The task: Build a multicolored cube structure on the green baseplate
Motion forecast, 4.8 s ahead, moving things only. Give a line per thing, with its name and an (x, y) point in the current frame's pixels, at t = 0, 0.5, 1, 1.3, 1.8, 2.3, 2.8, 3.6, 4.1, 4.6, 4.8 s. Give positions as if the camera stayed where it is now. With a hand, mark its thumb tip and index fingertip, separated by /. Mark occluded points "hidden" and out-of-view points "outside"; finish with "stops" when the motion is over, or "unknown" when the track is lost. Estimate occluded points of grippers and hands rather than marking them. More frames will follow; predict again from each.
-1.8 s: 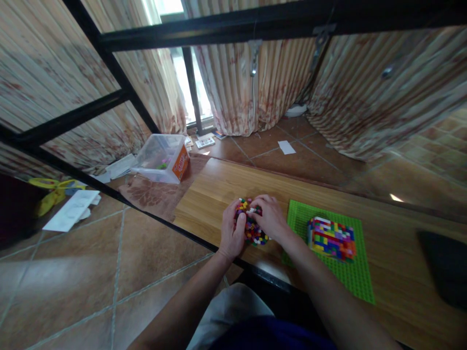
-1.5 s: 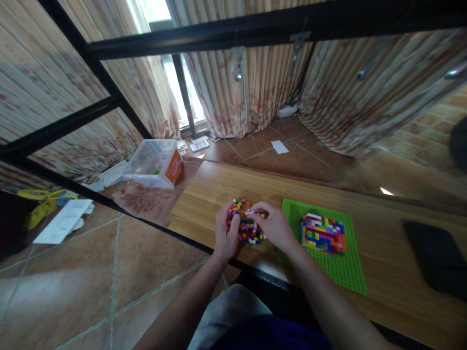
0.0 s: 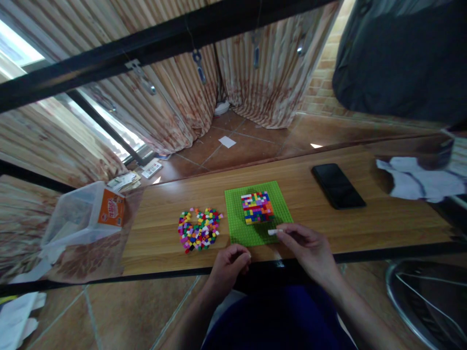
long white brick: (272, 231) (263, 216) stops
small white brick: hidden hidden hidden hidden (250, 254) (254, 249) (255, 248) (258, 251) (275, 215) (271, 214) (269, 214)
left hand: (252, 254)/(250, 261) (253, 255)/(250, 262) (253, 256)/(251, 262) (254, 256)/(252, 262) (254, 253)/(252, 257) (257, 248)/(259, 254) (257, 247)/(258, 255) (260, 248)/(260, 257) (241, 241)/(241, 244) (242, 243)/(245, 247) (243, 243)/(245, 248)
right hand: (277, 233)/(276, 232) (267, 215)/(267, 214) (265, 213)/(267, 211) (264, 212)/(266, 209) (272, 213)/(273, 207) (258, 251)/(248, 246) (258, 250)/(252, 250) (261, 254)/(259, 254) (277, 215)/(275, 214) stops

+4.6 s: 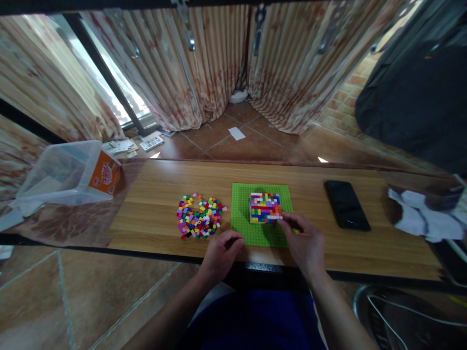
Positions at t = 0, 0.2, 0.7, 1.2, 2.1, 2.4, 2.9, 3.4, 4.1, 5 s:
small red brick: hidden hidden hidden hidden (251, 248) (257, 249) (281, 221) stops
left hand: (244, 240)/(244, 245) (244, 240)/(245, 246) (245, 241)/(246, 247) (245, 240)/(247, 245) (256, 254)/(253, 237) (258, 251)/(252, 237) (249, 246)/(246, 240) (247, 246)/(247, 241) (248, 249)/(246, 243) (206, 253)/(208, 245)
right hand: (280, 219)/(279, 217) (283, 220)/(283, 216) (282, 214)/(280, 213) (280, 213)/(279, 212) (256, 252)/(246, 246) (261, 252)/(255, 249) (285, 224)/(280, 221) (281, 221)/(283, 219) (281, 222)/(283, 220) (212, 238)/(207, 238)

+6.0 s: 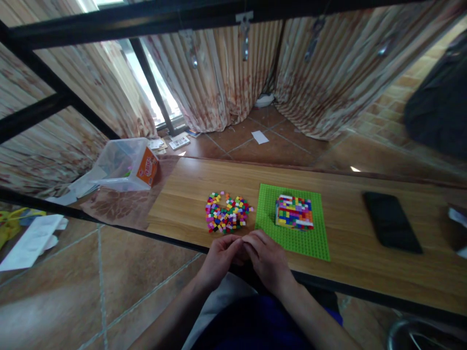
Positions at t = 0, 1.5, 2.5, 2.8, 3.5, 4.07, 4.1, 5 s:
small purple brick: hidden (300, 235) (301, 225) (298, 223) (298, 224) (299, 224) (299, 224) hidden
small white brick: hidden (275, 238) (264, 235) (264, 235) (272, 238) (287, 248) (287, 248) (298, 226)
left hand: (246, 240)/(248, 246) (281, 242)/(279, 245) (270, 237)/(268, 241) (270, 237)/(268, 241) (276, 240)/(275, 246) (290, 243)/(288, 259) (290, 242)/(288, 259) (280, 237)/(273, 217)
right hand: (245, 244)/(241, 246) (298, 239)/(296, 235) (306, 228)/(299, 224) (305, 231)/(296, 221) (300, 241)/(291, 226) (289, 252)/(283, 246) (289, 252)/(284, 246) (302, 228)/(299, 224)

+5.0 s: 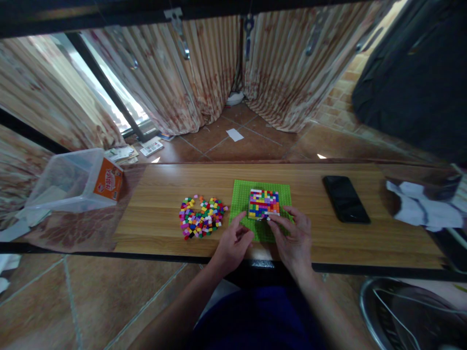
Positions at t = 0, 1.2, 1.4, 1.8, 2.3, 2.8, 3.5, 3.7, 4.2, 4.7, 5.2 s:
small white brick: hidden hidden hidden hidden hidden (225, 235) (257, 244) (265, 245) (281, 218) (278, 216) (276, 217)
left hand: (253, 233)/(247, 215) (255, 237)/(251, 215) (256, 238)/(252, 215) (260, 246)/(259, 226) (223, 252)/(228, 248) (222, 240)/(228, 245) (263, 248)/(262, 260) (267, 247)/(268, 254) (252, 240)/(254, 242) (252, 242)/(255, 243) (257, 244)/(253, 219)
right hand: (271, 221)/(269, 217) (270, 218)/(273, 216) (282, 220)/(284, 216) (261, 229)/(258, 225) (222, 226)/(218, 228) (226, 236)/(225, 241) (259, 246)/(255, 247) (268, 244)/(265, 246) (282, 218)/(280, 217) (280, 217)/(282, 215) (278, 217)/(282, 214)

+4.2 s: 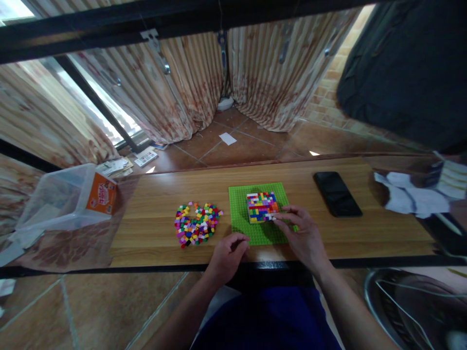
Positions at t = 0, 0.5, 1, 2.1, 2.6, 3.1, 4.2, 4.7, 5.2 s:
left hand: (248, 242)/(250, 244) (249, 245)/(251, 245) (253, 246)/(248, 222) (222, 251)/(223, 244) (213, 250)/(215, 244) stops
right hand: (276, 218)/(273, 217) (273, 218)/(276, 215) (272, 218)/(275, 214) (231, 241)/(224, 240) (217, 232)/(212, 234) (217, 234)/(217, 238) (278, 218)/(274, 217) (276, 217)/(279, 215) (277, 216)/(279, 212)

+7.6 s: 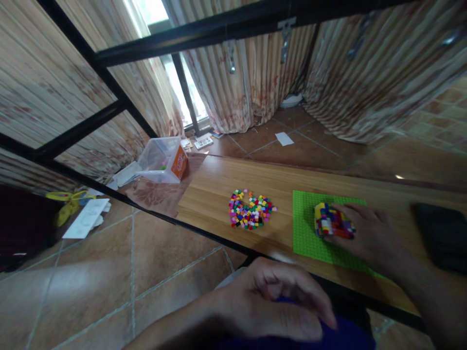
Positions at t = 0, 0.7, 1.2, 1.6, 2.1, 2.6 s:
left hand: outside/(295, 349) (234, 229)/(238, 222) (240, 224)/(244, 220) (241, 222)/(245, 215) (242, 219)/(246, 215) (245, 227)/(243, 216)
right hand: (327, 230)/(332, 206) (265, 229)/(260, 225) (261, 225)/(259, 220) (264, 224)/(259, 222) (258, 220)/(256, 217) (259, 220)/(257, 219)

